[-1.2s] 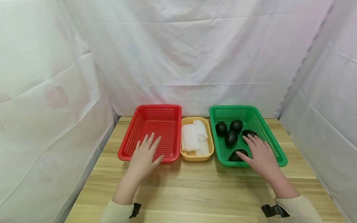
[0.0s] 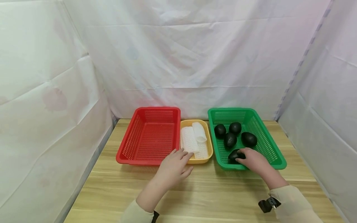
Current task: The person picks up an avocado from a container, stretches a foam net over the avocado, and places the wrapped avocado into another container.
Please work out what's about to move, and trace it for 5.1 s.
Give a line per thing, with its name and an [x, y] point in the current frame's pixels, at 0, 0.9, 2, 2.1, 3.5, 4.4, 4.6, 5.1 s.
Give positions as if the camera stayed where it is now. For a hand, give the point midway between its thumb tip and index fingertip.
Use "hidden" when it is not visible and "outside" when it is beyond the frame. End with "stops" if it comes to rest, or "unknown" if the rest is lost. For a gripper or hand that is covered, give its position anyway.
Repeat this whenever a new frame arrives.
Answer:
dark green avocado: [237, 157] [232, 152] [231, 146] [229, 147] [203, 166] [198, 172] [198, 173] [198, 167]
left hand: [193, 162] [197, 166] [205, 162] [204, 161] [198, 166] [192, 174] [192, 174] [193, 167]
right hand: [238, 158] [234, 153] [231, 146] [229, 147] [205, 168] [201, 173] [202, 173] [203, 167]

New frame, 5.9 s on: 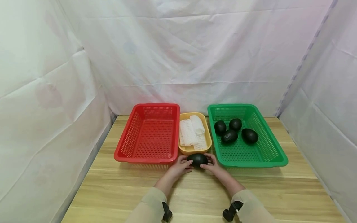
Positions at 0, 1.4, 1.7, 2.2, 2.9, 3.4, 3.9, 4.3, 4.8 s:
dark green avocado: [197, 160] [197, 160] [197, 160] [197, 160] [193, 172] [193, 171] [194, 162] stops
left hand: [191, 161] [185, 159] [185, 158] [189, 158] [189, 152] stops
right hand: [203, 161] [203, 161] [201, 160] [199, 160] [195, 166] [192, 171] [195, 164] [196, 164] [199, 163]

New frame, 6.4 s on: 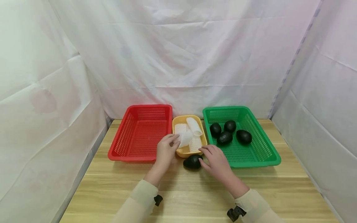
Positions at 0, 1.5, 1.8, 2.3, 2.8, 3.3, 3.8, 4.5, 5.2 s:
dark green avocado: [193, 162] [193, 162] [193, 162] [193, 162] [193, 162] [192, 163] [191, 164] [195, 166] [204, 151]
white foam net sleeve: [184, 139] [185, 153] [186, 156] [185, 156] [180, 154] [178, 153] [176, 153] stops
left hand: [180, 139] [178, 154] [182, 157] [176, 158] [171, 157] [168, 157] [167, 156] stops
right hand: [199, 156] [195, 155] [195, 156] [196, 156] [196, 161] [196, 164] [194, 166] [194, 168] [205, 153]

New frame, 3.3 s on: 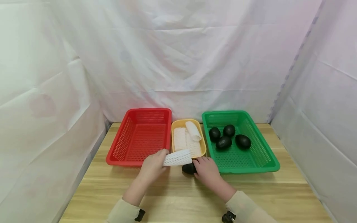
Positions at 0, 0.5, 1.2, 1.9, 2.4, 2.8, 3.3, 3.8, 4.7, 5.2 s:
dark green avocado: [191, 168] [190, 169] [193, 171] [202, 157] [201, 156] [200, 158] [197, 158] [192, 162] [189, 162] [187, 162]
white foam net sleeve: [176, 158] [174, 157] [173, 154] [173, 155] [175, 158] [179, 159] [182, 159] [181, 162] [183, 162] [185, 162]
left hand: [167, 161] [165, 161] [165, 158] [165, 158] [166, 160] [170, 161] [175, 162] [177, 163] [185, 162] [187, 160]
right hand: [194, 168] [192, 170] [192, 173] [204, 158] [203, 157] [200, 159] [199, 160] [194, 163] stops

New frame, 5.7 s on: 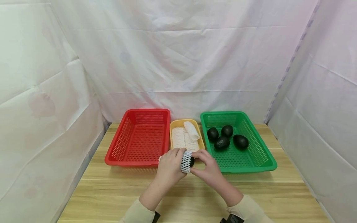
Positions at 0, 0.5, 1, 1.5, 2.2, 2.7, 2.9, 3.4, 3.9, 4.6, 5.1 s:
dark green avocado: [185, 162] [185, 161] [186, 161] [189, 158] [191, 151] [187, 152] [188, 151] [187, 151] [171, 150] [160, 133] [156, 126]
white foam net sleeve: [184, 162] [185, 161] [186, 161] [187, 157] [188, 149] [185, 149] [187, 148] [186, 149] [171, 148] [160, 130] [156, 124]
left hand: [186, 160] [188, 160] [190, 160] [188, 160] [180, 149] [178, 146] [179, 149] [180, 153] [167, 149] [155, 130] [153, 122]
right hand: [190, 165] [192, 161] [188, 161] [194, 155] [201, 148] [198, 153] [199, 152] [196, 153] [178, 163] [154, 168] [152, 169]

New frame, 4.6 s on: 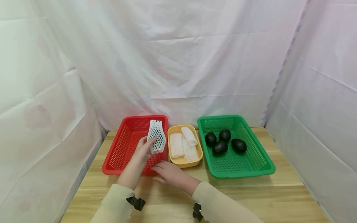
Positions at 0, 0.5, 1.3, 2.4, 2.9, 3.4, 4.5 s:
dark green avocado: [157, 139] [154, 132] [153, 130] [156, 136] stops
white foam net sleeve: [157, 136] [153, 130] [153, 129] [156, 134] stops
left hand: [152, 137] [150, 128] [151, 129] [153, 136] [151, 136] [152, 135] [149, 124]

